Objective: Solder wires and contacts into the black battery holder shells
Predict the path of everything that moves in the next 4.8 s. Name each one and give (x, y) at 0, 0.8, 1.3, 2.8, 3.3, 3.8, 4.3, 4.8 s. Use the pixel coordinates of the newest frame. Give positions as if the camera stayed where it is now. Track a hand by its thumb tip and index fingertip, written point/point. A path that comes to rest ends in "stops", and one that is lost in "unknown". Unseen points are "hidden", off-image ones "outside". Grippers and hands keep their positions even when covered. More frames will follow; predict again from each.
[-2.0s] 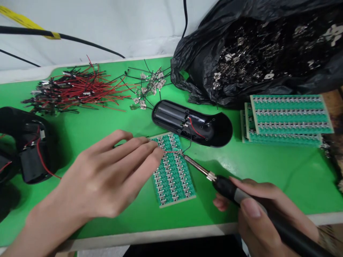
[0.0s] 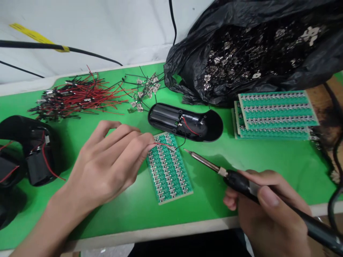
black soldering iron: (258, 194) (258, 193) (258, 193) (278, 202) (271, 201) (270, 202) (267, 201) (266, 201)
red lead wire: (154, 144) (154, 146) (154, 147) (145, 159) stops
tiny green switch board: (173, 148) (173, 149) (172, 150) (183, 152) stops
left hand: (147, 146)/(153, 148) (147, 149)/(156, 152) (148, 150)/(156, 152) (168, 161)/(176, 160) (168, 166)/(176, 157) (170, 167)/(179, 158) stops
right hand: (255, 184)/(245, 180) (257, 184)/(247, 180) (257, 182)/(248, 178) (263, 186)/(249, 175) (244, 184)/(235, 175) (249, 186)/(241, 176) (241, 184)/(233, 176) (239, 184)/(233, 175)

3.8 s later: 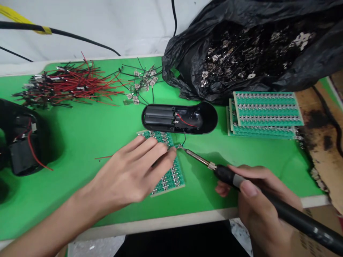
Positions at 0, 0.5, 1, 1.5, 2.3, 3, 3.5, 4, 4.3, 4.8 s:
black soldering iron: (256, 193) (253, 193) (252, 192) (250, 192) (248, 195) (245, 197) stops
left hand: (163, 160)/(173, 152) (161, 159)/(173, 151) (162, 159)/(173, 152) (162, 158)/(173, 151) (162, 158)/(170, 153) (166, 153)/(169, 153) stops
right hand: (237, 179)/(231, 170) (231, 177)/(224, 170) (229, 177)/(223, 169) (227, 177)/(223, 170) (220, 179)/(221, 172) (218, 184)/(221, 175) (216, 188)/(219, 177) (217, 189)/(219, 179) (221, 188)/(223, 177) (219, 187)/(220, 176)

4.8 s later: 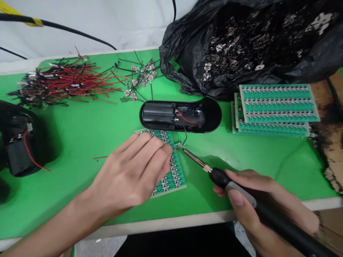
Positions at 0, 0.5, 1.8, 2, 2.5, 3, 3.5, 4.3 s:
red lead wire: (137, 152) (137, 152) (137, 151) (138, 147) (137, 148) (136, 145) stops
left hand: (166, 153)/(169, 151) (165, 153)/(169, 152) (163, 159)/(170, 152) (156, 164)/(167, 153) (160, 169)/(170, 155) (162, 170)/(170, 155) stops

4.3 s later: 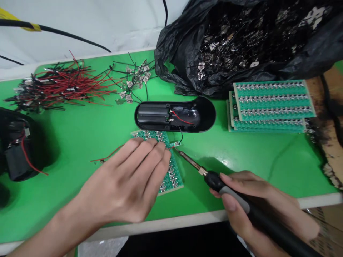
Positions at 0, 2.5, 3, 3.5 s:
black soldering iron: (245, 206) (282, 191) (288, 192) (294, 193)
red lead wire: (131, 146) (153, 146) (159, 151) (151, 154)
left hand: (160, 170)/(167, 156) (154, 148)/(162, 147) (155, 159)/(166, 155) (160, 156)/(161, 153)
right hand: (219, 191)/(220, 181) (277, 183)/(272, 178) unknown

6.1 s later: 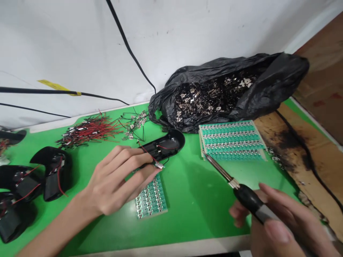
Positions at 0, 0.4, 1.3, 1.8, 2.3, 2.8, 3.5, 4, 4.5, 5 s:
black soldering iron: hidden (244, 166) (193, 153) stops
black battery holder shell: (160, 148) (161, 148) (158, 154) stops
red lead wire: (149, 155) (147, 153) (147, 151) (144, 149) (147, 166) (148, 162) (147, 169) (145, 177) (129, 178) (126, 171)
tiny green switch board: (159, 166) (159, 165) (157, 168) (157, 172) (160, 173) (160, 172) (165, 172) (168, 178) (168, 172) (168, 172)
left hand: (153, 167)/(154, 169) (152, 171)/(155, 170) (149, 182)/(157, 176) (156, 176)/(157, 162) (156, 176)/(157, 167) (152, 168)/(157, 170) (157, 173)/(163, 168) (160, 181)/(164, 176) (167, 178)/(166, 172) (169, 171)/(167, 174)

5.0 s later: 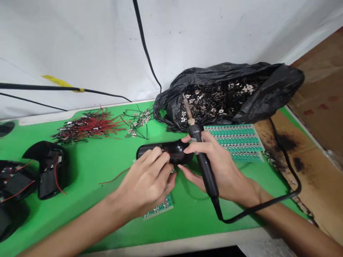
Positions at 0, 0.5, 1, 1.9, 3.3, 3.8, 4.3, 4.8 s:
tiny green switch board: (173, 171) (169, 164) (169, 161) hidden hidden hidden hidden (169, 160)
left hand: (174, 170)/(172, 173) (168, 165)/(168, 164) (169, 162)/(172, 159) (170, 162)/(172, 159) (171, 161)/(173, 157) (172, 162)/(172, 156) (170, 162)/(172, 158) (161, 166)/(168, 163)

